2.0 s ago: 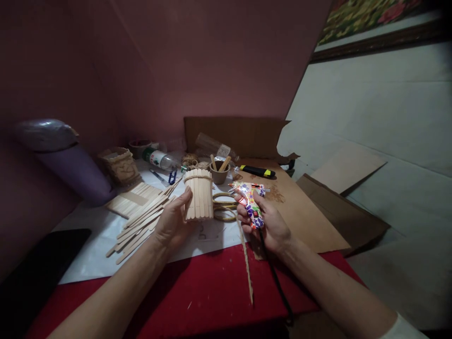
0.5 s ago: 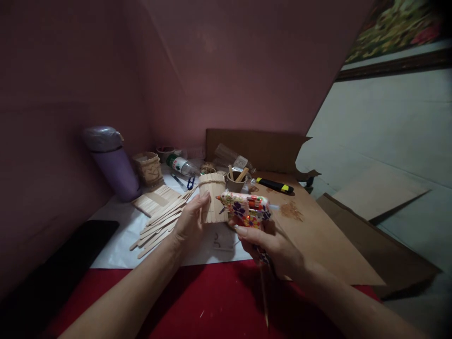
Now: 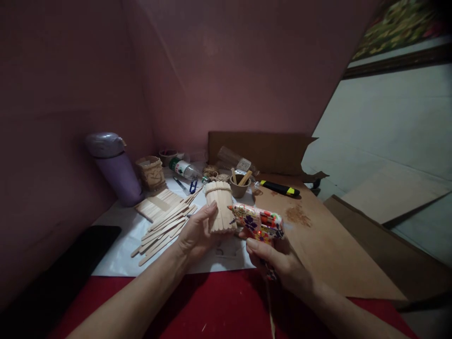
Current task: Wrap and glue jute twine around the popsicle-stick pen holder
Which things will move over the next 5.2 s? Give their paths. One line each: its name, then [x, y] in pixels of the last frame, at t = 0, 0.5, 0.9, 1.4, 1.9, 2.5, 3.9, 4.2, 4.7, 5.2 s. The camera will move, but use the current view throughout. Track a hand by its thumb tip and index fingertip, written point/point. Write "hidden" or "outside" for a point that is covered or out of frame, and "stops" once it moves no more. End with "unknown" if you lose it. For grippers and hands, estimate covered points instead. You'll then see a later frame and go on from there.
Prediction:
popsicle-stick pen holder: [220, 207] [213, 199] stops
floral hot glue gun: [258, 224] [254, 231] stops
left hand: [218, 202]/[228, 201] [214, 199]/[218, 191] [218, 201]/[220, 193] stops
right hand: [249, 237]/[243, 237] [243, 244]/[246, 257] [241, 246]/[249, 258] [240, 245]/[254, 266] [240, 244]/[255, 267] [241, 244]/[256, 268] [241, 247]/[257, 270] stops

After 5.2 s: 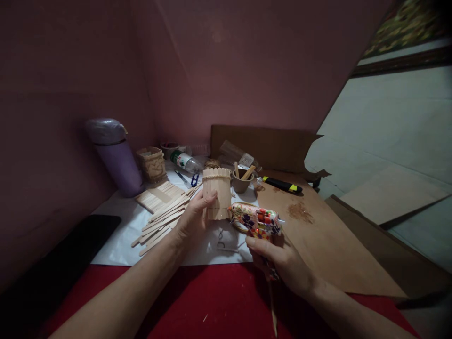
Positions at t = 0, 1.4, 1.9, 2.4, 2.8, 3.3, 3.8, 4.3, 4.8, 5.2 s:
popsicle-stick pen holder: [218, 193] [219, 194] [220, 194] [221, 195] [223, 199] [224, 205] [225, 207] stops
floral hot glue gun: [257, 221] [259, 219] [260, 217] [265, 215] [261, 219] [253, 230] [252, 231] [253, 233] [253, 237] [253, 237]
left hand: [220, 191]/[225, 187] [217, 190]/[230, 191] [218, 191]/[229, 190] [218, 189]/[229, 194] [220, 191]/[222, 203] [222, 196]/[215, 212] [225, 198]/[221, 212] [225, 200]/[220, 213] stops
right hand: [246, 238]/[263, 266] [253, 235]/[246, 237] [262, 232]/[250, 236] [257, 232]/[254, 236] [257, 236]/[255, 233] [254, 240]/[246, 230] [251, 240]/[245, 230] [251, 239]/[244, 227] [250, 239]/[245, 226] [252, 236]/[245, 224]

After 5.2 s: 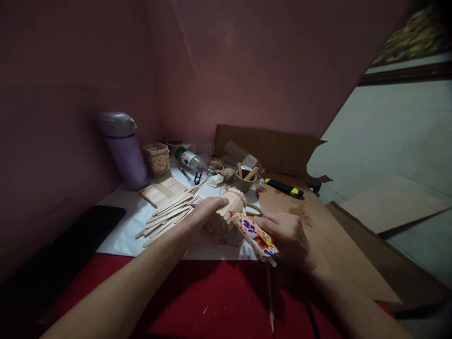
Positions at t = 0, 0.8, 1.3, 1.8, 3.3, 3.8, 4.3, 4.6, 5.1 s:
popsicle-stick pen holder: [230, 208] [229, 208] [227, 207] [226, 202] [222, 188] [219, 190] stops
floral hot glue gun: [255, 235] [255, 237] [255, 237] [257, 235] [262, 218] [261, 217] [264, 210] [268, 214] [258, 221]
left hand: [230, 200]/[225, 210] [228, 197]/[225, 210] [225, 196]/[224, 209] [224, 191]/[228, 200] [221, 191]/[227, 183] [223, 192]/[227, 184] [219, 190]/[224, 186] [218, 186]/[222, 183] [223, 188]/[223, 181]
right hand: [253, 234]/[247, 223] [256, 230]/[249, 223] [255, 231]/[250, 222] [256, 231]/[250, 221] [254, 230]/[254, 236] [253, 230]/[253, 235] [265, 228]/[254, 228] [255, 227]/[255, 233] [249, 233]/[240, 223]

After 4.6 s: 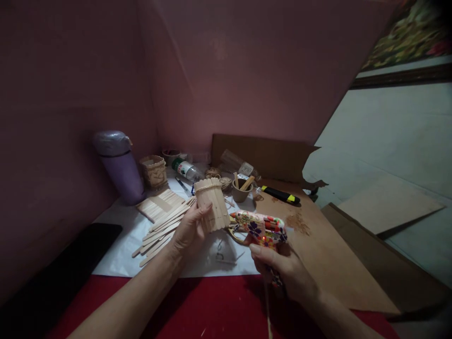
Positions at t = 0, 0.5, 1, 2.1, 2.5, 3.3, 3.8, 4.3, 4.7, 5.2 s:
floral hot glue gun: [263, 230] [254, 238] [251, 240] [251, 239] [252, 238] [253, 237] [253, 237] [254, 235] stops
right hand: [250, 245]/[251, 250] [244, 250]/[236, 239] [242, 252]/[234, 233] [241, 250]/[233, 234] [241, 251]/[242, 255] [243, 250]/[247, 255] [243, 248]/[252, 258] [243, 247]/[250, 255] [244, 247]/[243, 247] [246, 244]/[242, 244]

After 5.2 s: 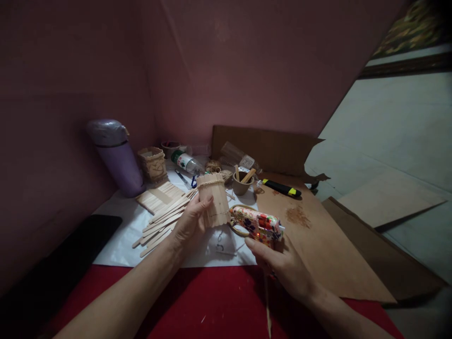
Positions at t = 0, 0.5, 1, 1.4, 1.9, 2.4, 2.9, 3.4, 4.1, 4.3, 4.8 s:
popsicle-stick pen holder: [213, 200] [213, 199] [214, 199] [214, 198] [214, 198] [214, 198] [205, 189] [192, 180] [200, 186] [207, 196] [221, 215]
floral hot glue gun: [258, 226] [258, 225] [258, 225] [259, 225] [259, 223] [261, 221] [295, 202] [286, 218] [300, 227] stops
braided jute twine piece: [266, 287] [266, 287] [266, 287] [266, 287] [266, 287] [266, 287] [266, 287] [266, 287] [262, 285] [263, 289] [282, 287]
left hand: [216, 195]/[220, 188] [214, 193]/[220, 189] [211, 195]/[220, 189] [211, 194]/[220, 190] [209, 192]/[220, 190] [206, 190]/[221, 190] [197, 182]/[209, 177] [182, 175]/[193, 169] [194, 179]/[203, 175] [210, 189]/[214, 190] [222, 211]/[217, 201]
right hand: [246, 236]/[242, 235] [246, 237]/[244, 241] [247, 236]/[248, 246] [248, 236]/[255, 254] [250, 235]/[255, 251] [251, 233]/[256, 242] [288, 213]/[286, 215] [278, 217]/[275, 219] [232, 211]/[235, 218] [234, 211]/[239, 218] [245, 212]/[248, 218]

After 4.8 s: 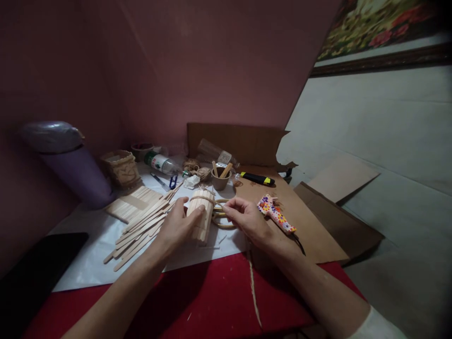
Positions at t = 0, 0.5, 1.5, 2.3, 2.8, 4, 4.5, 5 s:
left hand: [201, 209]/[196, 200] [206, 207]/[207, 198] [210, 207]/[213, 210] [205, 199]/[198, 195] [211, 210]/[207, 199] [206, 203]/[214, 201] stops
right hand: [222, 206]/[226, 212] [216, 208]/[219, 214] [210, 208]/[213, 215] [209, 209]/[210, 213] [213, 206]/[212, 207] [219, 223]/[216, 230] stops

